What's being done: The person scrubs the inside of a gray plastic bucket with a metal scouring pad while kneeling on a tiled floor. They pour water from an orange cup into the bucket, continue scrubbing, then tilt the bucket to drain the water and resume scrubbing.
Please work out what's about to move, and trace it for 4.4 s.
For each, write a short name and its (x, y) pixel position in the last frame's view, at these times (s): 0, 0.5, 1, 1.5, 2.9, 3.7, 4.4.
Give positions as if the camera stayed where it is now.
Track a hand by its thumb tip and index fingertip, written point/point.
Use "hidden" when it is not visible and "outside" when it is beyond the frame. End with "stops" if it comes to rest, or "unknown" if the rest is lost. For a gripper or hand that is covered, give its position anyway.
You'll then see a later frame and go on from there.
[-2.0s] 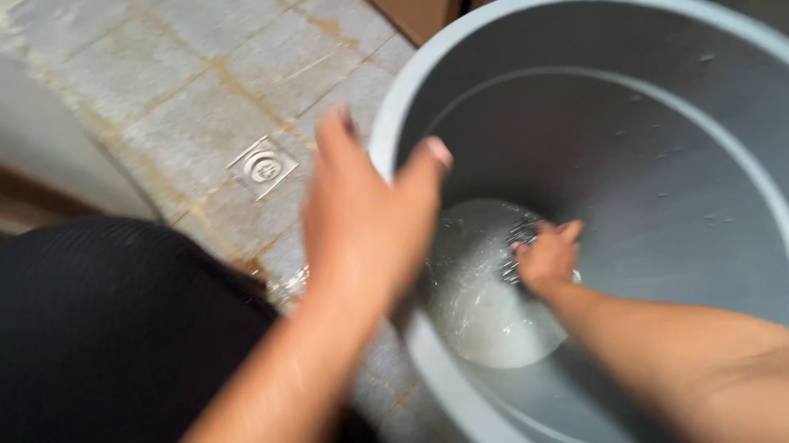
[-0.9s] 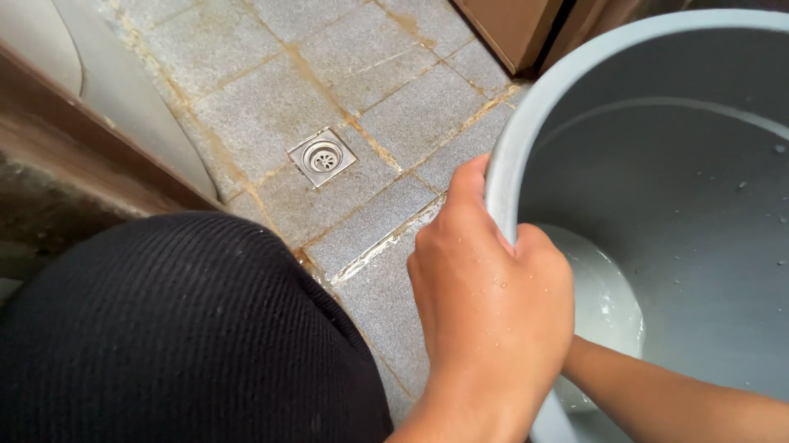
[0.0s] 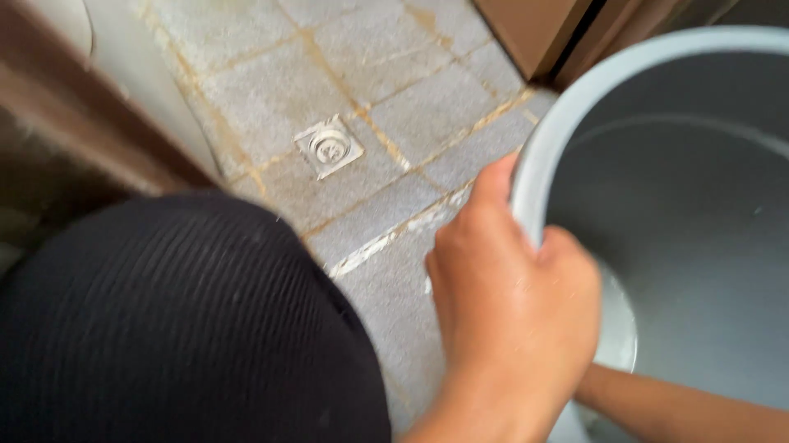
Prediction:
gray plastic bucket: (672, 240) (681, 230) (666, 230) (680, 237) (671, 240) (675, 242) (677, 218)
left hand: (548, 228)/(529, 155) (546, 223)/(531, 140) (541, 236)/(521, 163) (554, 230)/(539, 160) (559, 221)/(540, 145) (560, 231)/(548, 161) (571, 232)/(551, 159)
right hand: (500, 284)/(507, 265) (493, 309)/(497, 290) (505, 315)/(509, 296) (502, 326)/(504, 306) (485, 314)/(484, 297) (526, 280)/(527, 270) unknown

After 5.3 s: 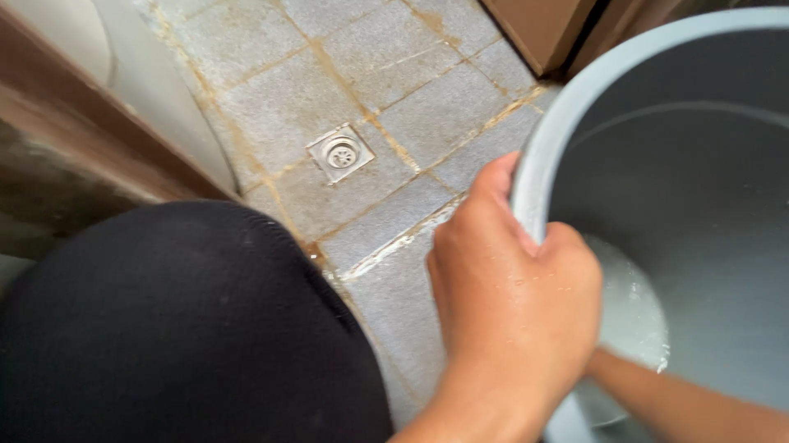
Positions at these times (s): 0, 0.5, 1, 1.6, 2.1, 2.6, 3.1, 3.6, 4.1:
gray plastic bucket: (672, 234) (677, 218) (678, 224) (669, 228) (658, 227) (688, 235) (647, 246) outside outside
metal scouring pad: hidden hidden hidden hidden hidden hidden hidden (618, 322) (731, 350)
left hand: (547, 230)/(532, 161) (545, 215)/(533, 148) (555, 223)/(541, 154) (541, 220)/(526, 158) (533, 230)/(522, 162) (540, 215)/(521, 146) (530, 231)/(515, 162) (552, 206)/(553, 149) (696, 140)/(749, 59)

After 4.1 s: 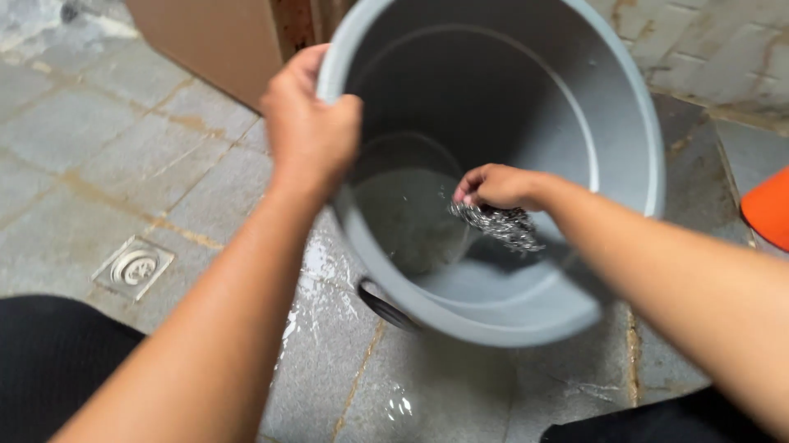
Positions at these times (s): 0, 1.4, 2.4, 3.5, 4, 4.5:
gray plastic bucket: (481, 172) (468, 200) (488, 146) (466, 188) (492, 251) (514, 268)
metal scouring pad: (499, 225) (516, 332) (526, 278) (587, 157) (567, 152) (426, 315)
orange plastic cup with handle: (771, 209) (771, 209) (771, 209) (771, 209) (771, 209) outside
left hand: (343, 92)/(341, 47) (347, 268)/(334, 260) (358, 213)/(341, 194) (362, 187)/(319, 138) (331, 193)/(326, 170) (381, 126)/(343, 79)
right hand: (465, 202)/(454, 202) (519, 291)/(514, 302) (530, 248)/(522, 251) (596, 101)/(600, 109) (558, 105)/(554, 111) (606, 88)/(598, 96)

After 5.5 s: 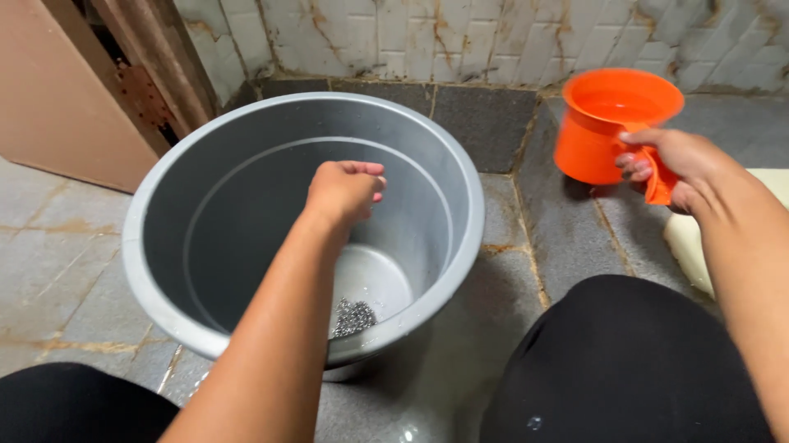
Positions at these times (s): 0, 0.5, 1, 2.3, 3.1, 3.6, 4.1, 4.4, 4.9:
metal scouring pad: (353, 319) (353, 319) (353, 319) (353, 319) (353, 319) (317, 306) (323, 322) (317, 316) (362, 282)
orange plastic cup with handle: (613, 127) (490, 80) (513, 78) (557, 160) hidden hidden hidden hidden hidden
left hand: (381, 180)/(386, 171) (366, 152)/(369, 154) (353, 187)/(359, 180) (236, 184)/(244, 168) (225, 208)/(250, 191) (230, 202)/(253, 182) (225, 207)/(241, 183) (247, 200)/(266, 177) (278, 312)/(291, 307)
right hand: (627, 135)/(627, 143) (548, 106)/(546, 122) (557, 115)/(559, 127) (461, 68)/(460, 65) (371, 338)/(375, 346) (313, 308)/(318, 305) (338, 311)/(343, 294) (322, 318)/(324, 300) (368, 298)/(352, 265)

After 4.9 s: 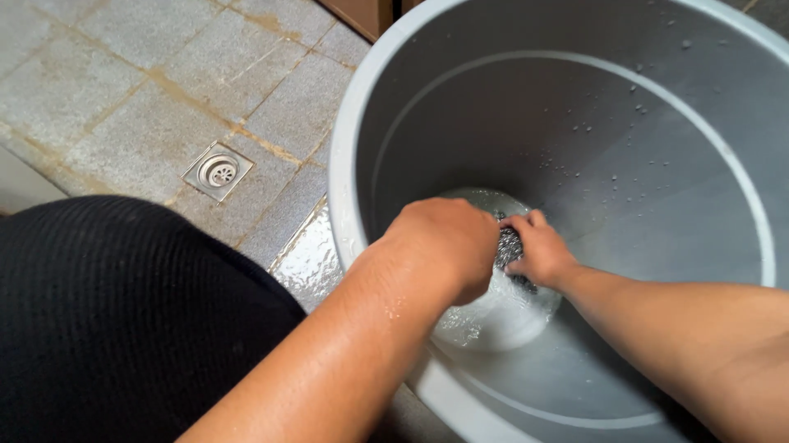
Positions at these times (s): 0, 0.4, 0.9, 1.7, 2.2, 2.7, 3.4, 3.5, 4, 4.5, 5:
gray plastic bucket: (561, 209) (561, 209) (561, 209) (561, 209) (561, 209) (541, 200) (521, 189) (519, 186) (525, 175) (548, 155) (538, 170)
metal scouring pad: (509, 250) hidden hidden (473, 245) (519, 222) (435, 276) (462, 218) (458, 224) (425, 252) (464, 221) (451, 236)
left hand: (448, 279)/(458, 272) (455, 295)/(459, 274) (498, 238)/(496, 188) (459, 188)/(467, 148) (415, 205)/(388, 111) (371, 136)/(378, 36) (375, 120)/(388, 49) (377, 118)/(389, 36) (378, 122)/(385, 28) (389, 199)/(353, 142) (377, 179)/(364, 126)
right hand: (508, 271)/(504, 223) (462, 251)/(465, 237) (485, 243)/(486, 228) (472, 255)/(473, 232) (519, 232)/(520, 213) (449, 290)/(446, 267) (468, 238)/(463, 217) (470, 233)/(465, 212) (443, 266)/(434, 251) (471, 237)/(458, 221) (462, 251)/(449, 232)

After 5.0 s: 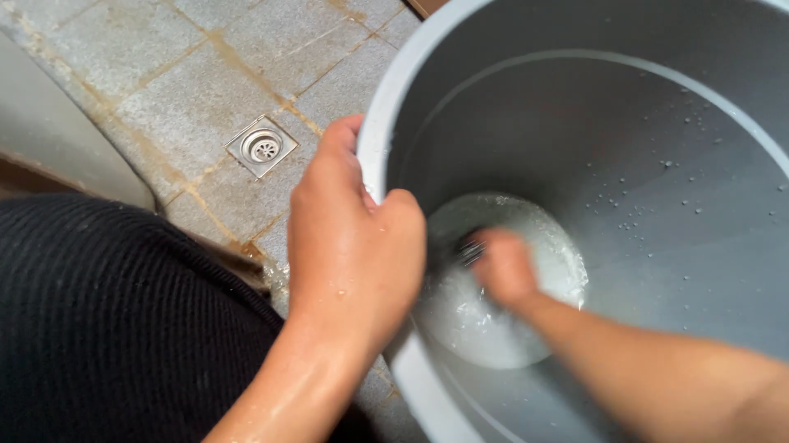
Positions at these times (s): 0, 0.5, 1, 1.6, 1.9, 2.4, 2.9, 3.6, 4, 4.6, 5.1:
gray plastic bucket: (586, 215) (579, 204) (580, 203) (571, 199) (569, 195) (570, 197) (573, 197) (580, 195) (582, 199) (588, 197) (577, 189)
metal scouring pad: (470, 249) (466, 252) (458, 264) (460, 243) (499, 225) (502, 219) (519, 210) (523, 214) (458, 237) (462, 221) (491, 211)
left hand: (389, 193)/(386, 126) (398, 187)/(391, 117) (401, 191)/(394, 119) (397, 193)/(391, 125) (398, 189)/(390, 118) (402, 194)/(395, 123) (406, 188)/(397, 114) (402, 194)/(395, 122) (401, 195)/(394, 123) (405, 195)/(396, 121) (395, 185)/(386, 113)
right hand: (479, 264)/(470, 240) (485, 260)/(472, 239) (467, 279)/(458, 261) (457, 272)/(451, 255) (500, 239)/(500, 219) (501, 237)/(499, 224) (523, 218)/(529, 207) (523, 228)/(527, 210) (444, 268)/(441, 235) (466, 246)/(472, 220) (490, 233)/(500, 210)

